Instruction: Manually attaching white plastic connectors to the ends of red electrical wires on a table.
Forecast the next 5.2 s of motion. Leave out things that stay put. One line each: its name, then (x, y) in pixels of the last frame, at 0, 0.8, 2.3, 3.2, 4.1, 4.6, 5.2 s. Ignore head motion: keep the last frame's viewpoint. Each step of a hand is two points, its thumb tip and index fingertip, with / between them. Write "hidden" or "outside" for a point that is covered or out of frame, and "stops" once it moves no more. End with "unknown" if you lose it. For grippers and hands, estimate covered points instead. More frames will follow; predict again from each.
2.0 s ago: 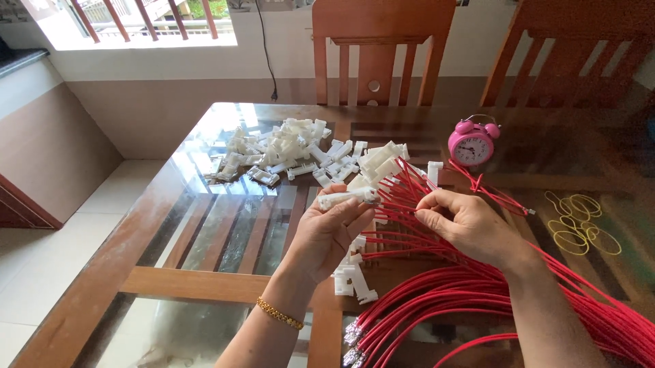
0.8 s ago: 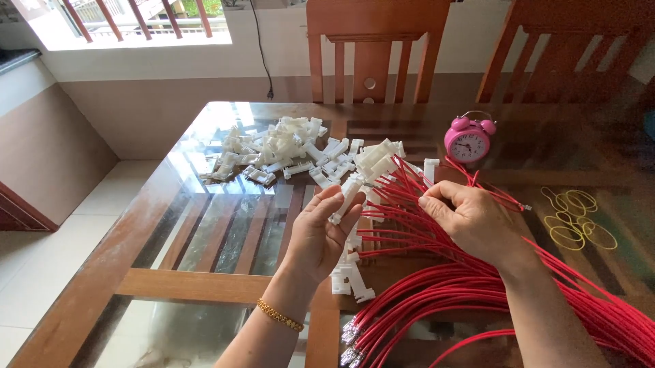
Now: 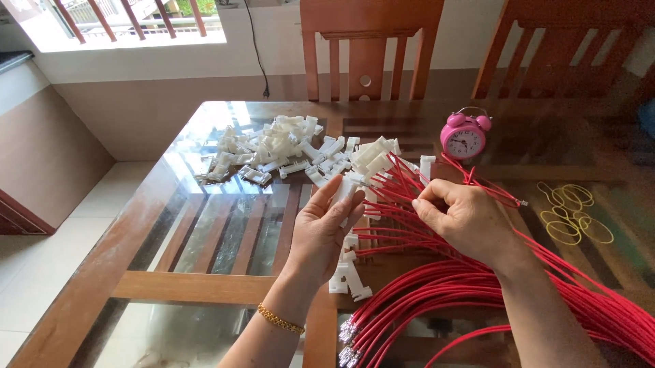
white plastic connector: (345, 194) (349, 195) (356, 206) stops
left hand: (346, 200)/(340, 177) (354, 208)/(345, 180) (358, 211)/(353, 185) (359, 210)/(355, 184) (349, 209)/(350, 184) stops
right hand: (420, 208)/(419, 216) (428, 205)/(422, 210) (423, 206)/(420, 209) (414, 204)/(412, 204) (415, 201)/(413, 204) (416, 202)/(413, 205) (418, 208)/(415, 212)

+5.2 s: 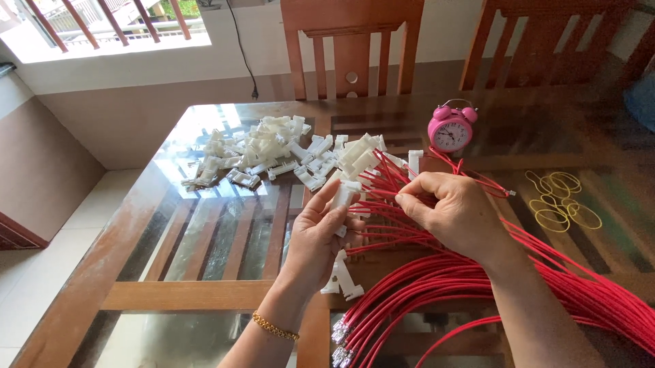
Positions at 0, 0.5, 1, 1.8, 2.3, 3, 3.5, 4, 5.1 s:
red wire with metal terminal: (399, 194) (397, 196) (393, 195) (391, 196) (402, 185) (405, 176) (395, 188) (393, 191) (390, 200)
right hand: (404, 201)/(401, 205) (399, 199)/(395, 202) (394, 198)/(392, 197) (389, 202)/(389, 205) (405, 192)/(401, 191) (403, 176)/(405, 174) (395, 186)/(395, 191) (393, 189)/(396, 195) (393, 203)/(397, 208)

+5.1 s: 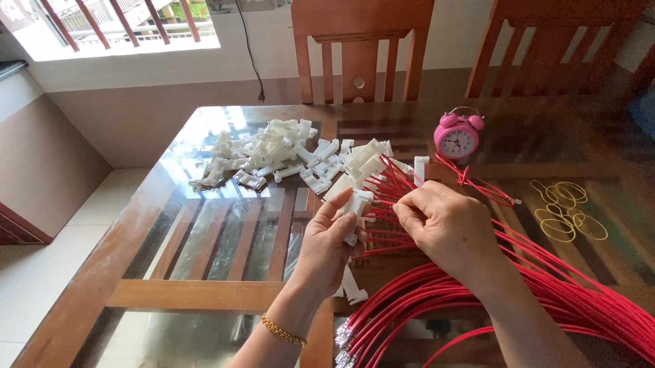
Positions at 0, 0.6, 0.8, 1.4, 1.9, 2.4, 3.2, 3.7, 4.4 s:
white plastic connector: (356, 213) (360, 211) (363, 211) (363, 209) (375, 153) stops
red wire with metal terminal: (397, 205) (395, 206) (394, 205) (394, 203) (433, 172) hidden hidden hidden hidden
white plastic connector: (312, 181) (312, 181) (312, 181) (312, 181) (312, 181) (310, 180) (293, 217) (316, 187) (359, 202)
red wire with metal terminal: hidden hidden hidden hidden hidden hidden (382, 292) (395, 276) (416, 196)
left hand: (352, 216)/(352, 190) (357, 216)/(355, 187) (361, 219)/(361, 189) (361, 215)/(361, 187) (253, 184)/(252, 162) (327, 194)/(327, 171) (295, 223)/(293, 210) (283, 186)/(303, 172) (329, 201)/(341, 194)
right hand: (400, 209)/(404, 213) (397, 208)/(399, 215) (397, 207)/(397, 214) (394, 208)/(395, 208) (443, 185)/(435, 177) (422, 198)/(419, 188) (380, 290)/(380, 288) (393, 282)/(391, 278) (410, 199)/(401, 199)

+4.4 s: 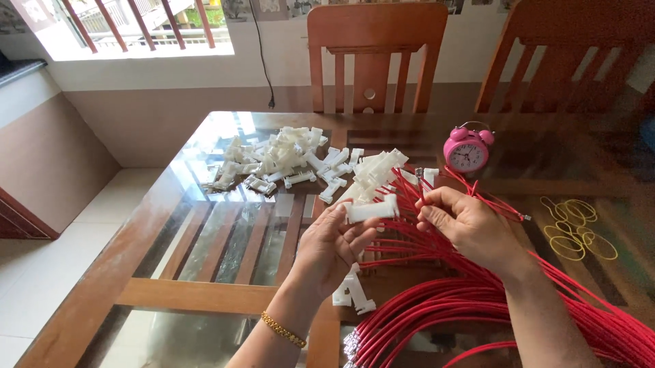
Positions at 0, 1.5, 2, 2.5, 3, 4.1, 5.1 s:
white plastic connector: (372, 211) (370, 232) (356, 232) (357, 229) (358, 217) (359, 213) (363, 219)
red wire with metal terminal: (426, 208) (406, 217) (407, 219) (407, 219) (409, 218) (404, 220) (399, 220)
left hand: (340, 209)/(351, 202) (351, 220)/(353, 201) (350, 217)/(353, 195) (351, 213)/(355, 196) (367, 223)/(357, 188) (362, 224)/(354, 196) (373, 231)/(363, 201)
right hand: (420, 210)/(411, 210) (406, 221)/(404, 221) (405, 224)/(401, 222) (405, 224)/(404, 224) (407, 222)/(408, 227) (401, 223)/(402, 229) (397, 219)/(396, 226)

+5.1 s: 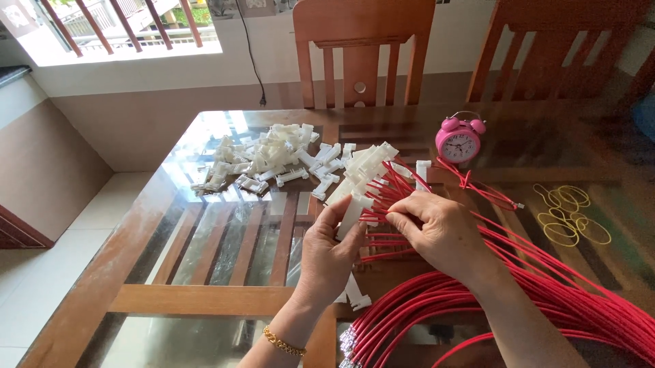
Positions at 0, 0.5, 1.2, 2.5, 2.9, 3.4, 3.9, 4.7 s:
white plastic connector: (352, 216) (354, 215) (348, 200) hidden hidden hidden hidden hidden
white plastic connector: (324, 186) (324, 186) (324, 186) (324, 186) (313, 211) (294, 250) (275, 255) (340, 214)
white plastic connector: (329, 169) (329, 169) (329, 169) (329, 174) (315, 199) (297, 237) (283, 257) (283, 257)
red wire with metal terminal: hidden hidden hidden hidden hidden hidden (388, 302) (397, 273)
left hand: (365, 227)/(354, 197) (369, 227)/(355, 195) (347, 213)/(333, 185) (327, 186)/(333, 182) (314, 215)/(322, 205) (300, 256)/(303, 245) (281, 257)/(290, 239) (330, 197)/(346, 187)
right hand: (388, 214)/(388, 221) (390, 215)/(387, 217) (389, 221)/(383, 215) (386, 242)/(385, 239) (389, 243)/(386, 238) (393, 246)/(390, 237) (388, 304)/(390, 301) (400, 277)/(400, 280)

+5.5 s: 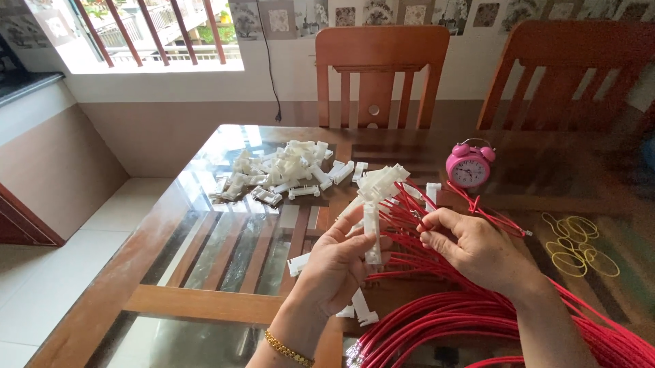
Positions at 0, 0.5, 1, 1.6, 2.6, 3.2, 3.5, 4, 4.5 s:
white plastic connector: (372, 234) (383, 239) (402, 217) (383, 236) (378, 241) (390, 245) (387, 245) (379, 242) (376, 242)
red wire with metal terminal: (425, 229) (422, 234) (445, 228) (423, 259) (415, 244) (410, 248) (409, 249) (414, 237) (423, 234)
left hand: (374, 235)/(372, 207) (395, 256)/(385, 217) (364, 223)/(362, 202) (376, 238)/(374, 214) (374, 242)/(384, 218) (400, 241)/(402, 239) (397, 240)/(398, 239) (377, 240)/(371, 215) (375, 239)/(373, 216)
right hand: (423, 237)/(421, 238) (407, 239)/(404, 235) (415, 230)/(411, 216) (405, 278)/(388, 254) (417, 254)/(418, 246) (411, 255)/(407, 251) (408, 254)/(409, 255) (413, 242)/(413, 242) (422, 238)/(429, 246)

